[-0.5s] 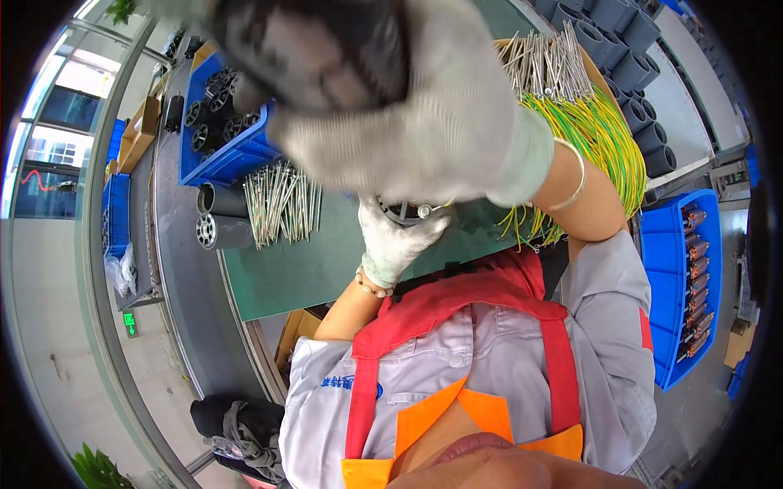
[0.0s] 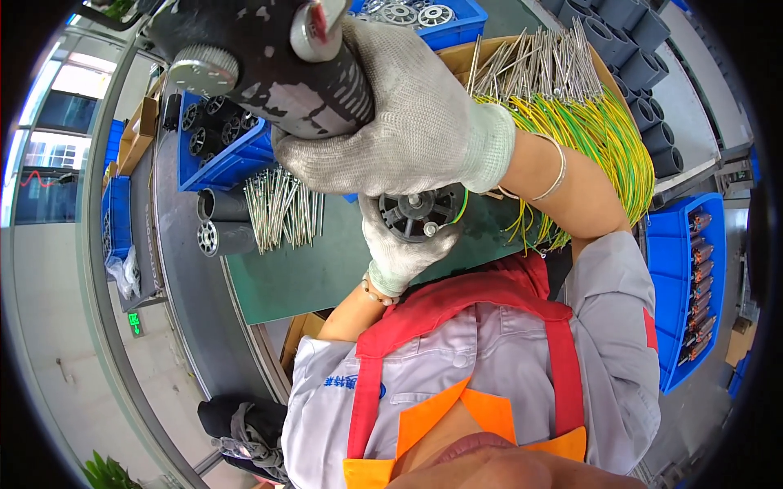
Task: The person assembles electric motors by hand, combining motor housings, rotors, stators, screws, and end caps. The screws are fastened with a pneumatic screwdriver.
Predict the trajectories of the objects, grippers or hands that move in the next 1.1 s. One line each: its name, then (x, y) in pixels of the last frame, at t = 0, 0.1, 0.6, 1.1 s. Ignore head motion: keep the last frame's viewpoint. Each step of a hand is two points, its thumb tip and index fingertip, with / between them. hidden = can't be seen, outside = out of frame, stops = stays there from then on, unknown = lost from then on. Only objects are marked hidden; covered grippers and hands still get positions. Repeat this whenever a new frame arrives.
black pneumatic screwdriver: (279, 64) (287, 58) (439, 24) hidden
gray motor assembly with yellow-green wire: (416, 210) (419, 209) (417, 174) (366, 176)
left hand: (457, 230)/(379, 175) (460, 234)/(382, 173) (445, 186)/(448, 167) (332, 142)/(351, 123)
right hand: (288, 160)/(276, 80) (290, 153)/(285, 87) (488, 171)/(513, 104) (435, 241)/(416, 235)

